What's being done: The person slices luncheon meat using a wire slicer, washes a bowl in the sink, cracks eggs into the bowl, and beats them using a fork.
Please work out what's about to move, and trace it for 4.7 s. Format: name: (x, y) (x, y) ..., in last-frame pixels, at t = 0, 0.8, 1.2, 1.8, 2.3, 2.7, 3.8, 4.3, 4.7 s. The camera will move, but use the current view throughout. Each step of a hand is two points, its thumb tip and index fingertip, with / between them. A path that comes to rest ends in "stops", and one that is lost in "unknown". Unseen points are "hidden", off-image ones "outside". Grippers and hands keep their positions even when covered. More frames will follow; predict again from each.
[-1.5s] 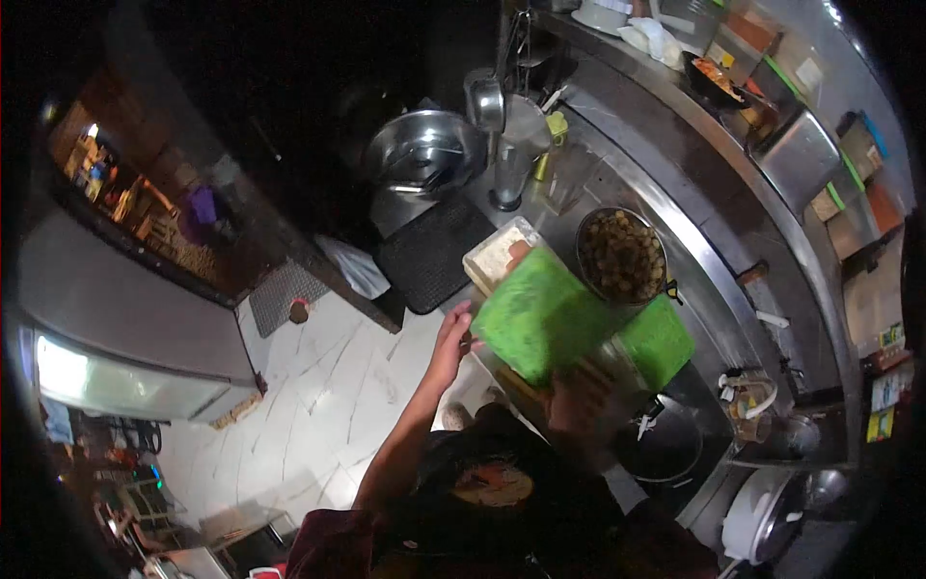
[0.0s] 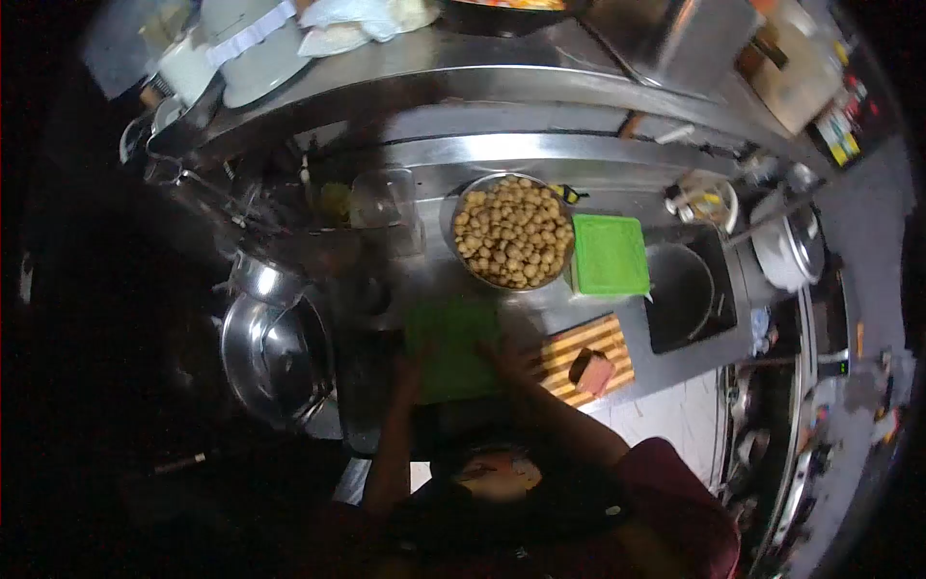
large green plastic lid: (453, 349) (549, 333) (566, 351) (547, 328) (545, 324) (552, 331) (506, 284) (476, 377) (476, 383)
plastic container of meat slices and flour: (453, 356) (540, 339) (555, 354) (543, 335) (540, 332) (549, 339) (510, 300) (477, 383) (477, 388)
left hand: (430, 345)/(410, 328) (492, 351)/(505, 338) (520, 358)/(524, 352) (495, 344)/(498, 337) (478, 359)/(484, 352) (498, 334)/(504, 327) (457, 315)/(466, 313) (436, 381)/(440, 371) (437, 382)/(422, 375)
right hand: (478, 354)/(487, 333) (607, 337)/(604, 310) (622, 362)/(620, 319) (606, 369)/(603, 340) (618, 389)/(609, 353) (611, 346)/(614, 319) (563, 264)/(557, 242) (518, 367)/(514, 350) (518, 370)/(526, 364)

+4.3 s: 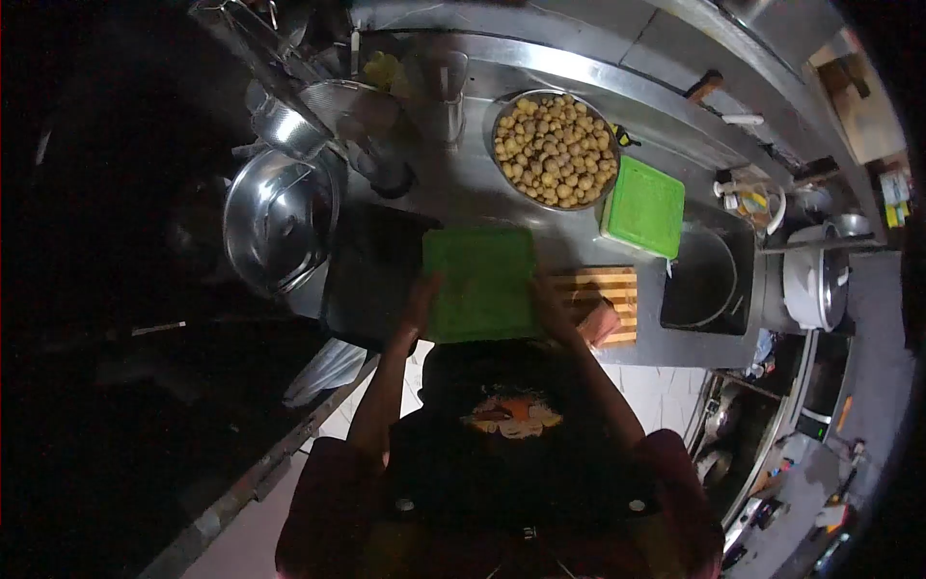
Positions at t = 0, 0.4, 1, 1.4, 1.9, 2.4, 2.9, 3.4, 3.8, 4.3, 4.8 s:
large green plastic lid: (479, 284) (478, 291) (628, 265) (516, 207) (438, 245) (438, 245) hidden hidden hidden hidden hidden
left hand: (436, 276)/(443, 269) (436, 279)/(424, 270) (405, 285)/(404, 282) (437, 345)/(410, 340) (526, 486)/(510, 492) (660, 433)/(654, 433) (640, 482)/(638, 478) (657, 489)/(654, 484) (676, 512)/(673, 508) (669, 561)/(667, 557) outside
right hand: (526, 287)/(526, 269) (525, 290)/(534, 287) (681, 297)/(680, 297) (570, 209)/(576, 202) (500, 254)/(493, 246) (458, 261)/(448, 231) (516, 436)/(509, 429) outside outside/(621, 578) outside outside

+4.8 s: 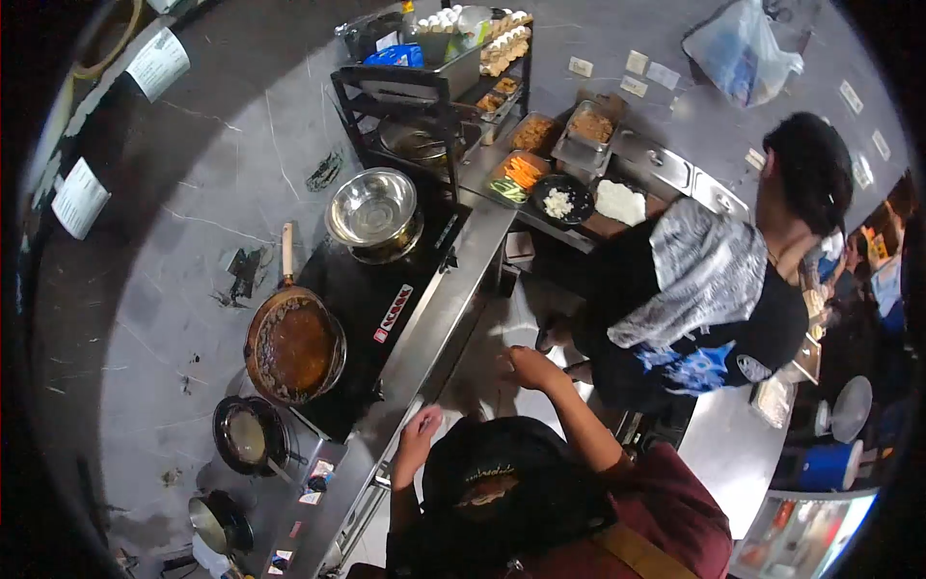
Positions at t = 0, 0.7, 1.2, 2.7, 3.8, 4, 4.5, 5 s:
white eggs: hidden hidden (514, 13) hidden (360, 493) (369, 478) (379, 438) (254, 448)
left hand: (437, 419)/(437, 410) (423, 315)/(428, 310) (418, 250)/(419, 256) (470, 485)/(481, 487) unknown
right hand: (501, 378)/(501, 360) (539, 76)/(542, 77) (513, 20)/(515, 13) outside (344, 491)/(356, 498) (351, 477)/(362, 480) (361, 430)/(369, 440) (229, 444)/(254, 456)

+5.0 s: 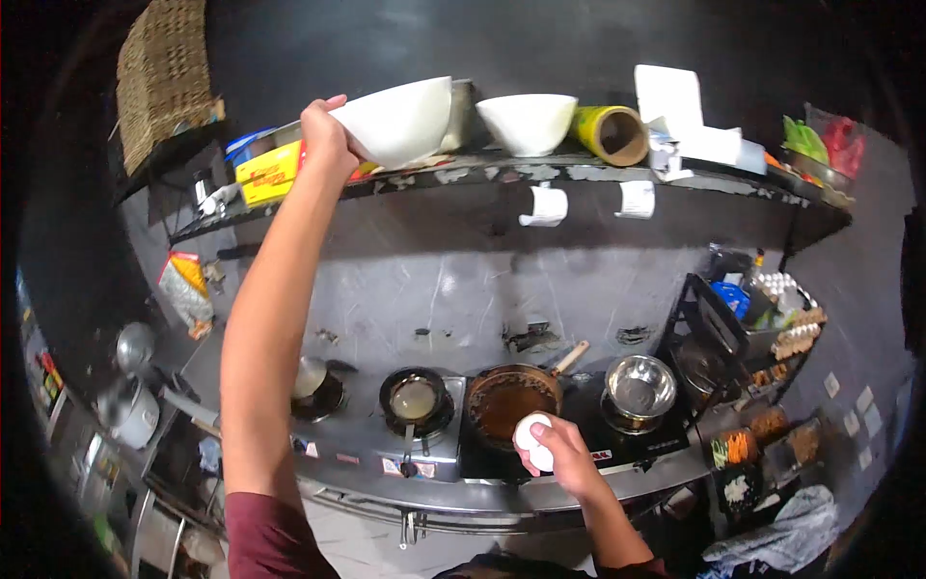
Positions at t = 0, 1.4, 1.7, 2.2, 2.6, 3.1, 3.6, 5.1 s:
white eggs: (535, 440) (251, 571) (203, 549) (178, 526) (194, 460) (164, 443) (159, 436) hidden
white bowl: (395, 122) (186, 576) (190, 569) (167, 569) (156, 534) (140, 489) (144, 466) (162, 460)
left hand: (333, 100)/(357, 100) outside/(162, 569) outside outside (154, 550)/(157, 550) (131, 497)/(136, 498) (137, 466)/(144, 470) (161, 463)/(160, 462)
right hand: (532, 425)/(520, 442) (221, 572)/(229, 574) (181, 545)/(184, 548) (157, 522)/(163, 528) (173, 446)/(179, 453) (150, 432)/(154, 436) (147, 434)/(151, 430) (162, 414)/(159, 408)

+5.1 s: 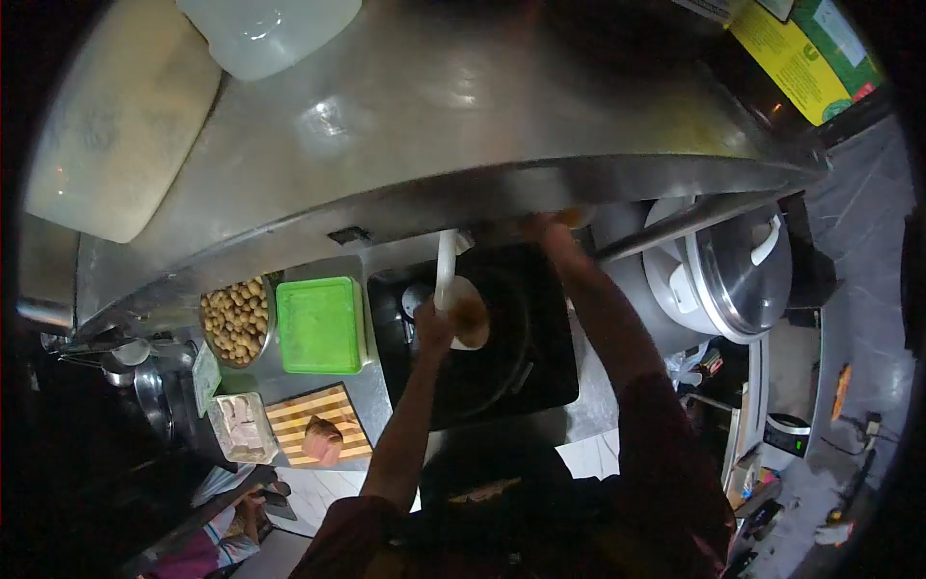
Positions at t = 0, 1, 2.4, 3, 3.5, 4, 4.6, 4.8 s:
white bowl: (460, 313) (452, 318) (450, 314) (460, 321) (454, 321) (453, 324) (461, 328) (454, 335)
yellow-green sponge: hidden (599, 328) (611, 332) (524, 325) (445, 317) (437, 307) (425, 295) (410, 315)
left hand: (455, 319)/(445, 298) (429, 318)/(428, 306) (426, 309)/(431, 298) (422, 313)/(431, 307) (424, 313)/(429, 307) (420, 319)/(431, 310) (429, 323)/(434, 308) (422, 319)/(425, 304)
right hand: (518, 216)/(516, 194) (600, 340)/(622, 325) (600, 339)/(617, 326) (438, 328)/(434, 310) (430, 319)/(439, 301) (428, 325)/(433, 304) (432, 317)/(431, 299) (423, 327)/(422, 304)

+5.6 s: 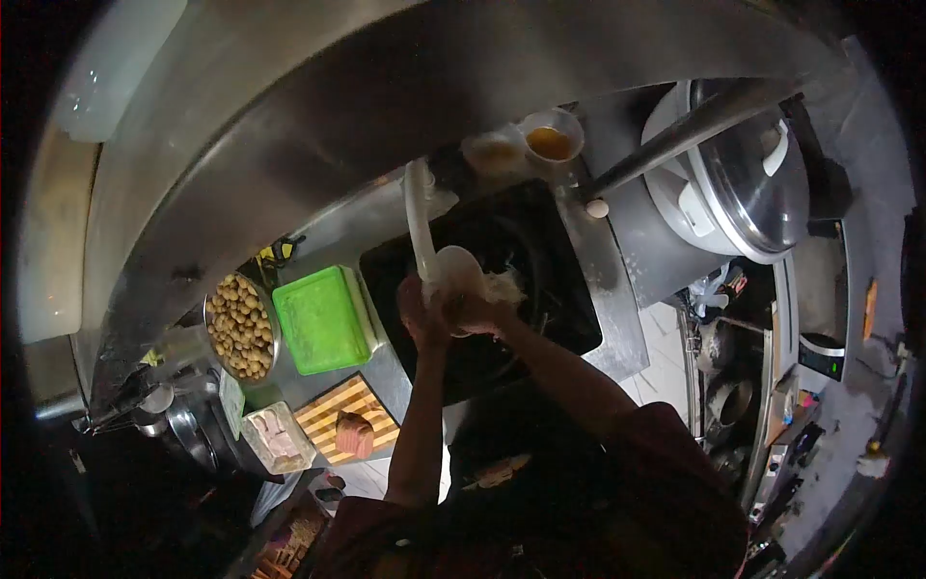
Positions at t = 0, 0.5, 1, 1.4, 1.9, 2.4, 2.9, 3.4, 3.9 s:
white bowl: (457, 287) (440, 268) (434, 274) (454, 268) (455, 278) (444, 314) (454, 314) (437, 286) (463, 314)
yellow-green sponge: (495, 289) (477, 327) (491, 185) hidden hidden hidden (485, 159) stops
left hand: (442, 291)/(422, 276) (457, 290)/(452, 254) (453, 299)/(447, 261) (432, 281)/(425, 261) (446, 315)/(431, 299) (415, 300)/(402, 289) (431, 283)/(425, 261) (402, 261)/(414, 256) (432, 317)/(430, 288)
right hand: (441, 313)/(435, 305) (476, 311)/(458, 316) (480, 161)/(490, 136) (481, 256)/(498, 218) (476, 273)/(473, 257) (477, 309)/(472, 297) (478, 314)/(465, 315) (451, 258)/(449, 260) (471, 318)/(466, 308)

